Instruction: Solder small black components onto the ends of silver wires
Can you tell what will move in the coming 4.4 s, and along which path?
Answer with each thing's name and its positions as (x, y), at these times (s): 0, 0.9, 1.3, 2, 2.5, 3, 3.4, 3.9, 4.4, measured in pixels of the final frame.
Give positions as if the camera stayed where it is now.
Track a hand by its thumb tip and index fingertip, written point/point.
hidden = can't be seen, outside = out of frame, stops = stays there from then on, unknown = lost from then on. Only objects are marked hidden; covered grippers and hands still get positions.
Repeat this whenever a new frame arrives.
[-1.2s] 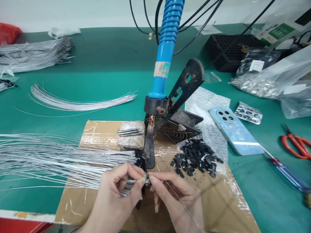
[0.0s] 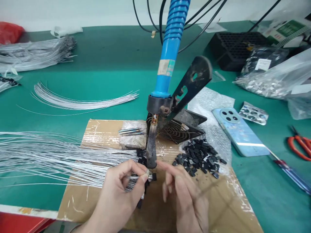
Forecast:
small bunch of silver wires: (78, 162) (75, 156) (75, 153) (74, 153) (72, 154) stops
small black component: (154, 177) (151, 166) (150, 162) stops
left hand: (147, 174)/(147, 183) (144, 164)/(145, 171) (144, 160)/(144, 166) stops
right hand: (173, 173)/(159, 164) (164, 175)/(169, 191) (161, 170)/(168, 186) (161, 169)/(167, 185) (160, 169)/(166, 186) (160, 170)/(165, 184) (159, 170)/(166, 185) (159, 170)/(164, 185) (159, 169)/(163, 184)

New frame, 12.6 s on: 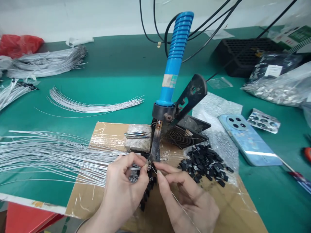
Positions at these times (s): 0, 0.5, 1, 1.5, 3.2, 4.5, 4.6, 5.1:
thin solder wire: (176, 199) (179, 199) (219, 198) hidden hidden (179, 212) (179, 213) (178, 215)
small black component: (153, 166) (153, 167) (150, 172) hidden hidden hidden hidden hidden
small bunch of silver wires: hidden hidden hidden hidden (77, 156) (77, 167) (77, 167) (81, 167)
left hand: (145, 165)/(147, 173) (145, 166)/(146, 174) (140, 169)/(141, 176) (128, 173)/(135, 172) (87, 162)/(82, 167) (119, 181)/(116, 191) (120, 185)/(116, 195) (136, 202)/(147, 193)
right hand: (157, 177)/(160, 186) (158, 176)/(160, 187) (201, 170)/(199, 172) (252, 182)/(219, 175) unknown

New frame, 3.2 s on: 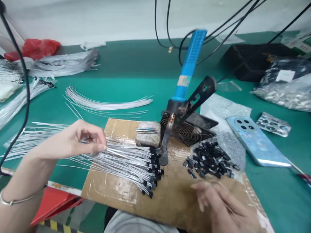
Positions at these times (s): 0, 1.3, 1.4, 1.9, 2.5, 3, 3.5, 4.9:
thin solder wire: hidden (186, 197) (186, 197) (185, 199) (204, 185) (186, 189) stops
small bunch of silver wires: (97, 142) (95, 153) (95, 153) (98, 153) (95, 151) stops
left hand: (105, 148)/(101, 152) (131, 168)/(128, 177) (132, 171)/(128, 180) (147, 185)/(157, 178) (155, 173)/(154, 179) (155, 172)/(152, 178) (153, 171)/(151, 178) (154, 173)/(152, 182)

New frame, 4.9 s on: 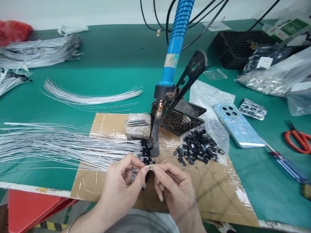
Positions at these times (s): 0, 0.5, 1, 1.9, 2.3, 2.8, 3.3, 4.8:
left hand: (145, 166)/(143, 176) (145, 166)/(144, 176) (146, 164)/(143, 175) (147, 169)/(142, 178) (148, 172)/(142, 181) (143, 166)/(141, 175) (142, 166)/(144, 175) (145, 170)/(144, 179)
right hand: (156, 168)/(151, 172) (156, 167)/(151, 172) (168, 164)/(152, 164) (155, 166)/(150, 171) (153, 171)/(153, 180) (158, 168)/(152, 168) (152, 170)/(150, 169) (156, 171)/(155, 178)

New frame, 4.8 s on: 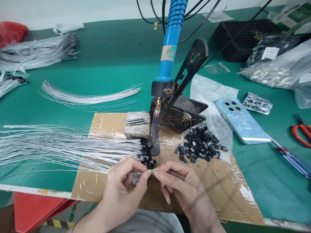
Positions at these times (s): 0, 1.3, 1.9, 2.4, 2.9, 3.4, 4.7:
thin solder wire: (181, 177) (178, 179) (177, 182) (189, 181) (211, 187) (201, 186) (190, 183)
small black component: hidden hidden hidden hidden (181, 157) (170, 168) (161, 167)
left hand: (144, 170)/(145, 179) (144, 169)/(144, 176) (145, 168)/(145, 176) (142, 165)/(142, 171) (141, 163)/(143, 165) (142, 165)/(145, 169) (146, 166)/(148, 171)
right hand: (156, 172)/(155, 178) (157, 169)/(153, 173) (157, 169)/(153, 173) (184, 166)/(169, 162) (185, 163)/(185, 162) (171, 170)/(169, 165) (161, 164)/(159, 166)

